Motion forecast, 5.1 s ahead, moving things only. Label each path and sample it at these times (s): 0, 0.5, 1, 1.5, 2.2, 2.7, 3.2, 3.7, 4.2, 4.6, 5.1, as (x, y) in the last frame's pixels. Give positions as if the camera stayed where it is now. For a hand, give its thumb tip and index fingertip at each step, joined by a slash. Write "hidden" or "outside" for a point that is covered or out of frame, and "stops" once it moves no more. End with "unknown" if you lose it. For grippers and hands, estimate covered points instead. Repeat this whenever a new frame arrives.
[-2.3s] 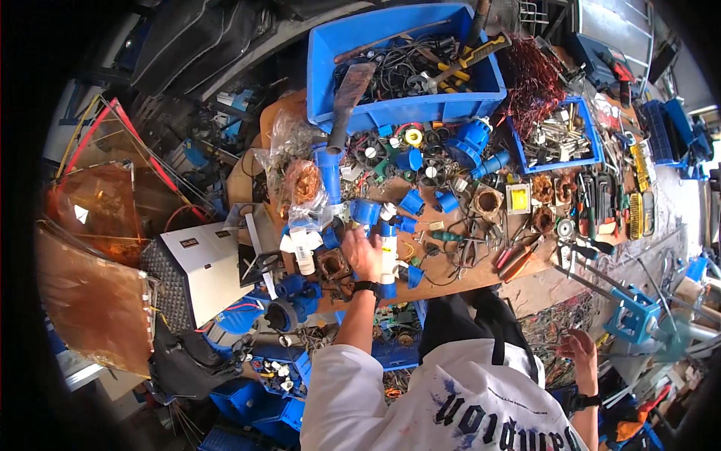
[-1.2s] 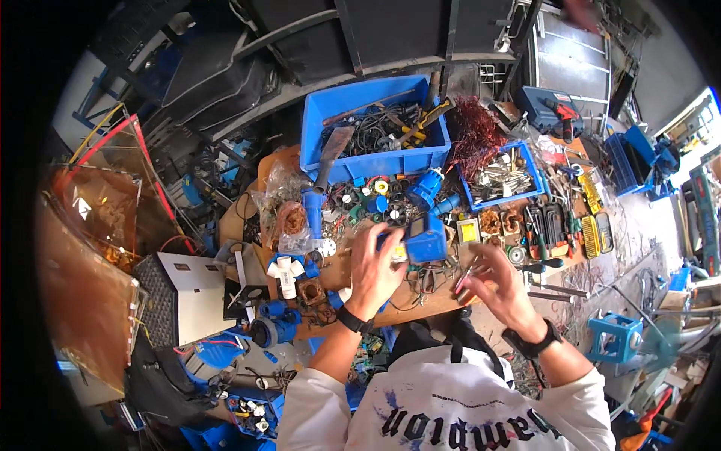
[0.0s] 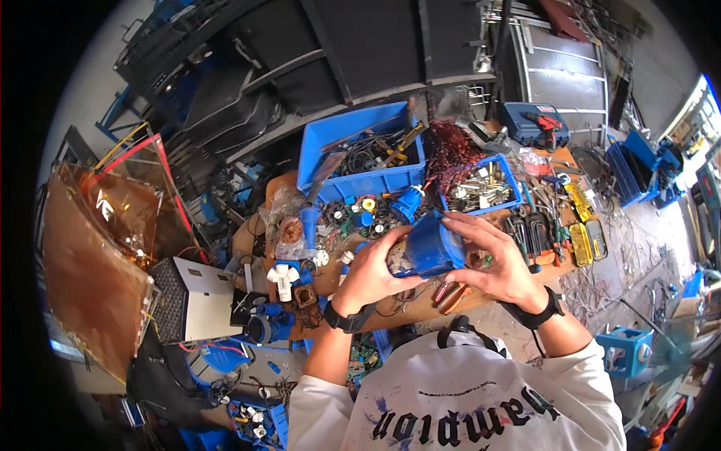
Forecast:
blue industrial socket with hinged lid: (426, 250) (408, 270) (409, 257) (440, 231) (431, 244) (434, 258) (420, 264) (406, 271) (396, 268) (400, 272) (398, 288)
left hand: (423, 278)/(414, 227) (402, 293)/(399, 247) (408, 288)/(391, 239) (374, 291)/(331, 245) (428, 284)/(394, 234) (434, 283)/(416, 239) (439, 295)/(425, 233) (419, 300)/(413, 249) (413, 300)/(395, 243) (415, 295)/(394, 236) (410, 323)/(411, 245)
right hand: (449, 283)/(447, 223) (464, 253)/(449, 229) (489, 197)/(458, 214) (514, 194)/(487, 201) (496, 199)/(473, 209) (482, 218)/(460, 223) (453, 238)/(448, 223) (463, 195)/(437, 215) (424, 215)/(415, 216) (426, 221)/(416, 216) (428, 226)/(417, 222)

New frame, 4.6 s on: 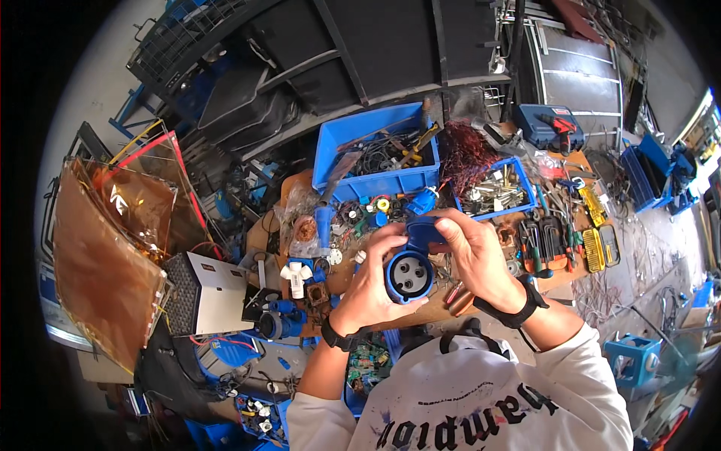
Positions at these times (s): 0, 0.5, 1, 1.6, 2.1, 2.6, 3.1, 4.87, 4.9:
blue industrial socket with hinged lid: (409, 274) (406, 290) (394, 293) (373, 273) (371, 292) (357, 283) (328, 286) (341, 278) (342, 278)
left hand: (424, 297)/(404, 238) (418, 324)/(421, 247) (404, 343)/(407, 253) (383, 295)/(371, 229) (376, 248)/(392, 261) (334, 239)/(370, 245) (270, 230)/(307, 240) (278, 219)/(323, 222) (279, 218)/(324, 221)
right hand: (436, 223)/(427, 219) (437, 229)/(427, 225) (441, 185)/(415, 212) (395, 208)/(394, 214) (364, 246)/(369, 240) (397, 251)/(395, 230) (414, 281)/(409, 264) (408, 298)/(408, 307) (407, 298)/(407, 307)

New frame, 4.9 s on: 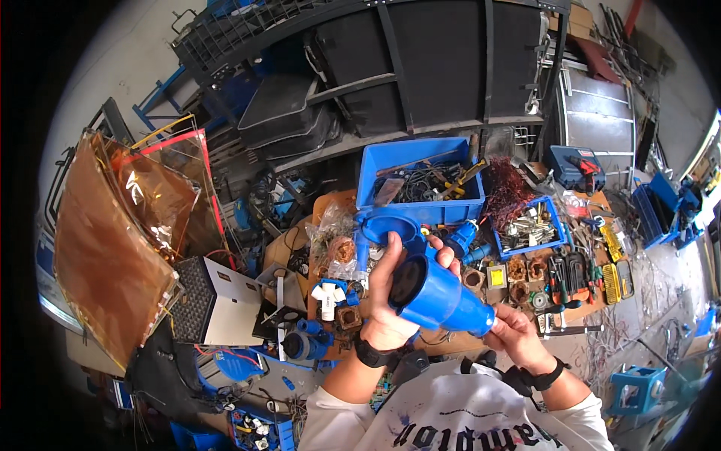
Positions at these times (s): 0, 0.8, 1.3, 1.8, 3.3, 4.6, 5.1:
blue industrial socket with hinged lid: (437, 299) (462, 281) (464, 301) (459, 302) (476, 294) (471, 313) (460, 303)
left hand: (385, 232)/(435, 241) (415, 232)/(445, 232) (404, 226)/(443, 258) (404, 223)/(437, 255) (475, 253)/(471, 262) (479, 275)/(472, 280) (458, 257)/(456, 272)
right hand: (488, 319)/(485, 329) (504, 311)/(502, 315) (508, 325)/(495, 327) (513, 331)/(503, 347) (493, 316)/(497, 290) (474, 333)/(476, 294) (473, 327)/(473, 291)

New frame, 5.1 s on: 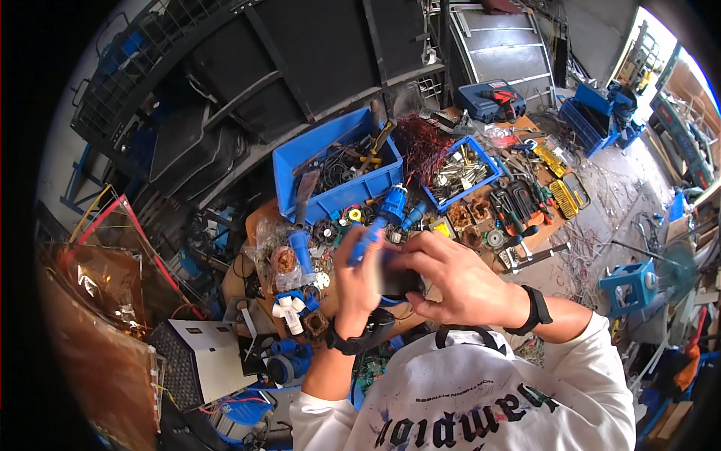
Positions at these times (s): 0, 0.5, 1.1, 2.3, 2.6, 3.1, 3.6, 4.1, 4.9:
blue industrial socket with hinged lid: (394, 276) (368, 257) (460, 238) (511, 244) (515, 256) (506, 243) (517, 231) (484, 252) (415, 249)
left hand: (375, 230)/(380, 245) (277, 220)/(322, 224) (354, 198)/(425, 197) (421, 198)/(471, 197) (417, 203)/(472, 205) (411, 209)/(471, 201) (471, 211)/(480, 213) (464, 245)/(457, 248) (420, 278)/(367, 255)
right hand: (418, 296)/(400, 260) (433, 288)/(432, 261) (505, 259)/(507, 244) (558, 254)/(544, 262) (563, 261)/(553, 264) (550, 255)/(541, 260) (544, 270)/(543, 209) (503, 278)/(501, 231) (436, 224)/(405, 236)

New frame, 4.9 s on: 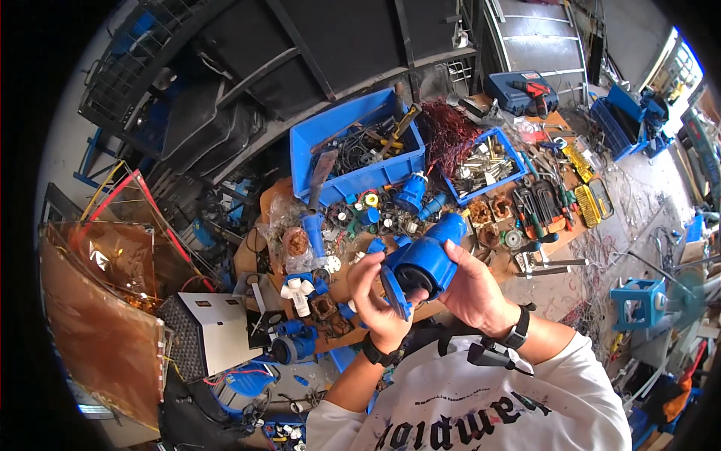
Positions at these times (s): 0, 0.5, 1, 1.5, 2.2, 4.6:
blue industrial socket with hinged lid: (426, 262) (433, 247) (449, 262) (440, 259) (422, 301) (383, 311)
left hand: (427, 293)/(373, 265) (354, 270)/(362, 259) (369, 275)/(374, 264) (378, 262)/(399, 258) (407, 299)/(408, 297) (383, 305)/(352, 305)
right hand: (451, 238)/(417, 243) (447, 245)/(437, 229) (472, 268)/(435, 235) (446, 265)/(444, 235) (424, 300)/(420, 290) (491, 305)/(484, 308)

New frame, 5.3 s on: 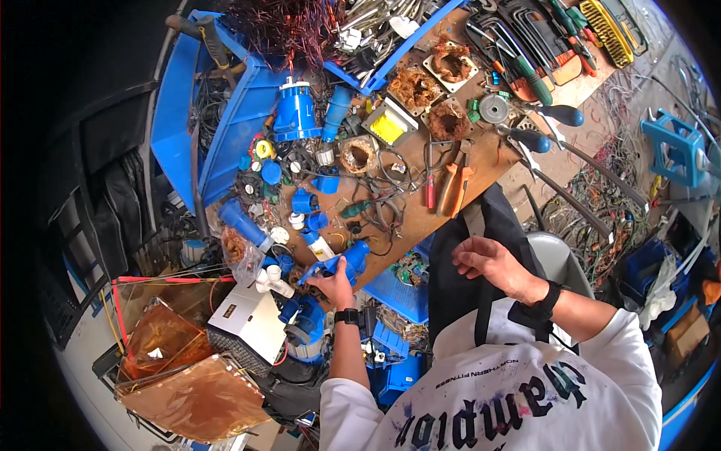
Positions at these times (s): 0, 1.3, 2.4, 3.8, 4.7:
blue industrial socket with hinged lid: (347, 263) (329, 304) outside outside outside
left hand: (340, 257)/(311, 265) (307, 311)/(278, 288) outside/(271, 411) outside/(296, 417) outside/(298, 422)
right hand: (462, 256)/(456, 257) (422, 283)/(418, 259) outside outside outside

